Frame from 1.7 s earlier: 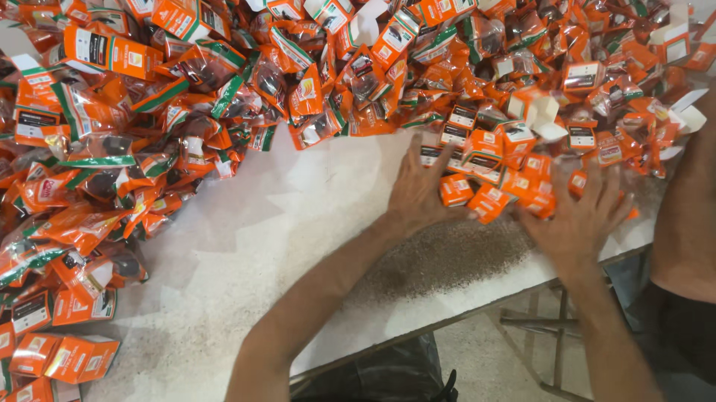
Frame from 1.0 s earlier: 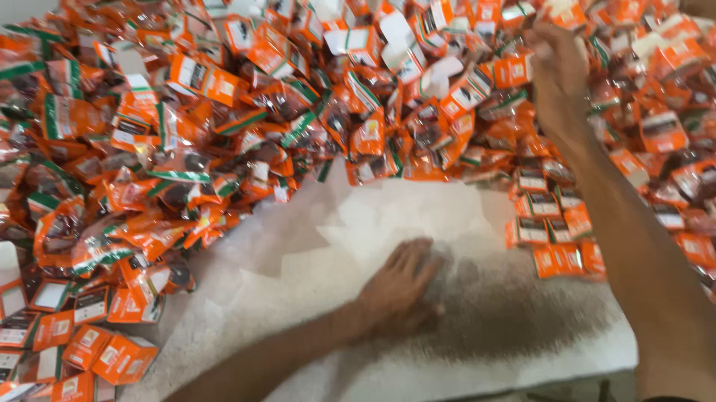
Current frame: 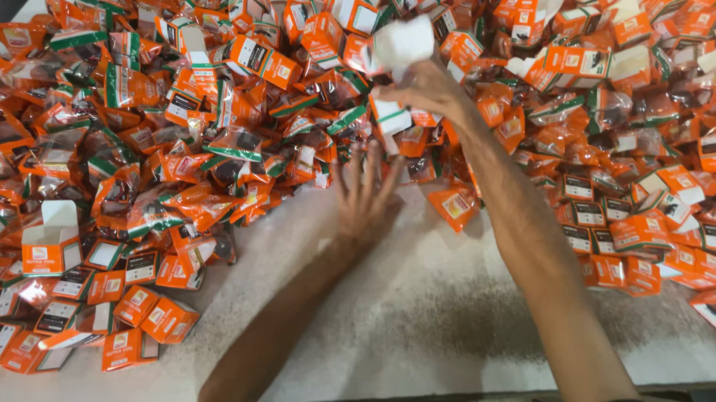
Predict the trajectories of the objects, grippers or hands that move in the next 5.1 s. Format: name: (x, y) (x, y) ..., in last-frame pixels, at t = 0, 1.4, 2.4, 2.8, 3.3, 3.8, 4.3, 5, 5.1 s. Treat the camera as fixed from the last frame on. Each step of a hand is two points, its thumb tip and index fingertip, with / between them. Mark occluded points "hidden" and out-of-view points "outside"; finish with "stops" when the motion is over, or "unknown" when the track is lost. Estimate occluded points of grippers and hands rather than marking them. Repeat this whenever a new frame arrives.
small orange carton: (403, 49) (420, 286) (421, 282) (411, 278) (409, 282) (415, 288) (421, 282) (586, 298) (586, 298)
small orange carton: hidden hidden (514, 258) (514, 258) (514, 258) (514, 258) (514, 258) (476, 311) (459, 291)
orange and green plastic pouch: hidden (424, 222) (416, 280) (407, 276) (403, 270) hidden hidden hidden hidden
left hand: (404, 199)/(395, 159) (400, 215)/(413, 190) (411, 302)/(416, 278) (408, 270)/(398, 249) (392, 274)/(403, 269) (404, 308)/(413, 284) (393, 297)/(407, 282) (470, 219)/(473, 189) (459, 219)/(470, 184)
right hand: (378, 98)/(384, 63) (419, 311)/(423, 266) (412, 303)/(421, 268) (409, 305)/(426, 259) (410, 307)/(411, 278) (415, 305)/(430, 274) (444, 309)/(428, 275) (461, 324)/(484, 289) (442, 319)/(473, 268)

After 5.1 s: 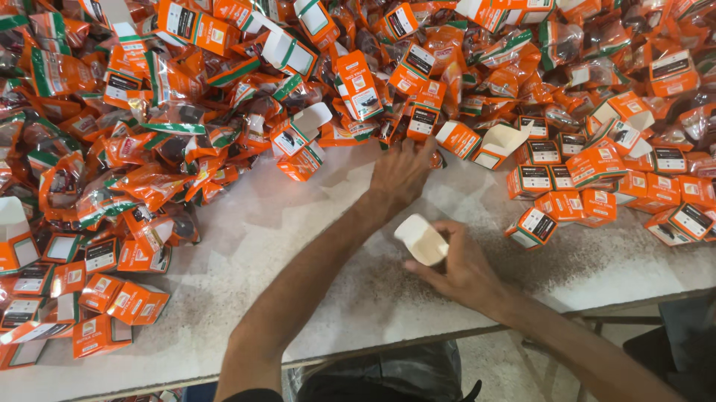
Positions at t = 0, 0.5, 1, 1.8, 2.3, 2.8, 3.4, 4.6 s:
small orange carton: (425, 242) (395, 234) (382, 231) (378, 231) (377, 231) (477, 174) (579, 148) (579, 148)
small orange carton: (458, 140) (458, 140) (458, 140) (458, 140) (458, 140) (458, 140) (408, 201) (385, 227)
orange and green plastic pouch: (425, 156) (357, 240) (384, 233) hidden hidden hidden hidden hidden
left hand: (424, 175)/(430, 138) (361, 256)/(355, 235) (377, 232)/(372, 217) (377, 223)/(371, 216) (374, 249)/(380, 231) (364, 248)/(364, 220) (369, 160)/(371, 143) (384, 250)/(381, 226)
right hand: (412, 271)/(438, 220) (391, 260)/(398, 228) (381, 258)/(386, 216) (388, 253)/(385, 230) (386, 253)/(391, 223) (463, 193)/(479, 176) (410, 220)/(430, 180) (389, 257)/(392, 218)

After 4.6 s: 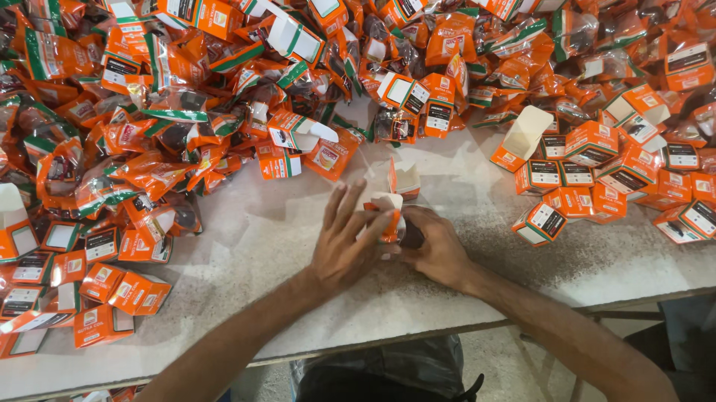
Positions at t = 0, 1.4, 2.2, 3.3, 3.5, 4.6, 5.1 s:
small orange carton: (392, 220) (384, 229) (494, 187) (509, 187) stops
small orange carton: (404, 181) (404, 181) (402, 182) (387, 211) (382, 203) (379, 215) (381, 221)
orange and green plastic pouch: (331, 155) (331, 155) (331, 155) (380, 220) (386, 216) (374, 216) hidden
left hand: (388, 243)/(386, 219) (384, 249)/(386, 222) (402, 212)/(408, 179) (369, 240)/(377, 221) (378, 232)/(381, 209) (359, 209)/(372, 206) (378, 240)/(379, 216)
right hand: (392, 250)/(396, 210) (393, 248)/(405, 220) (461, 226)/(483, 191) (396, 238)/(395, 207) (395, 238)/(394, 208) (389, 238)/(386, 209) (389, 237)/(400, 209)

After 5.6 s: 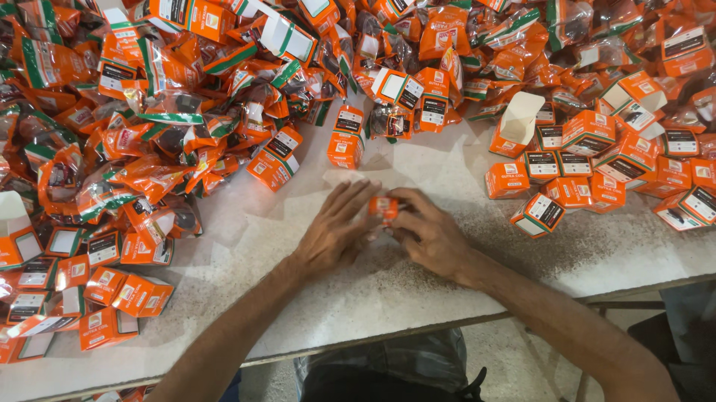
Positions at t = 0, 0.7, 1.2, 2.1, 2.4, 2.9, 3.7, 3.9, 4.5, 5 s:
small orange carton: (384, 210) (485, 155) stops
small orange carton: (347, 136) (424, 182) (404, 206) (385, 212) (381, 214) (379, 214) (384, 221) (397, 206) (559, 165) (559, 165)
small orange carton: (397, 88) (397, 88) (373, 121) (383, 140) (383, 140) (383, 140) (383, 140) (383, 140) (420, 174) (396, 199)
small orange carton: (433, 102) (433, 102) (433, 102) (433, 102) (433, 102) (433, 102) (433, 102) (433, 102) (433, 102) (399, 128)
orange and green plastic pouch: (389, 122) (389, 122) (355, 148) (382, 210) (380, 209) hidden hidden hidden hidden hidden
left hand: (375, 236)/(377, 213) (389, 157)/(392, 146) (345, 157)/(348, 143) (375, 211)/(357, 181) (381, 209)/(376, 196) (374, 206)/(374, 197) (380, 250)/(378, 232) (378, 229)/(377, 196) (396, 144)/(402, 119) (364, 158)/(358, 128)
right hand: (397, 228)/(394, 211) (414, 203)/(416, 176) (399, 228)/(408, 189) (385, 238)/(389, 197) (386, 236)/(389, 198) (385, 234)/(388, 208) (389, 238)/(387, 203) (406, 218)/(407, 184) (412, 201)/(430, 163) (393, 224)/(403, 190)

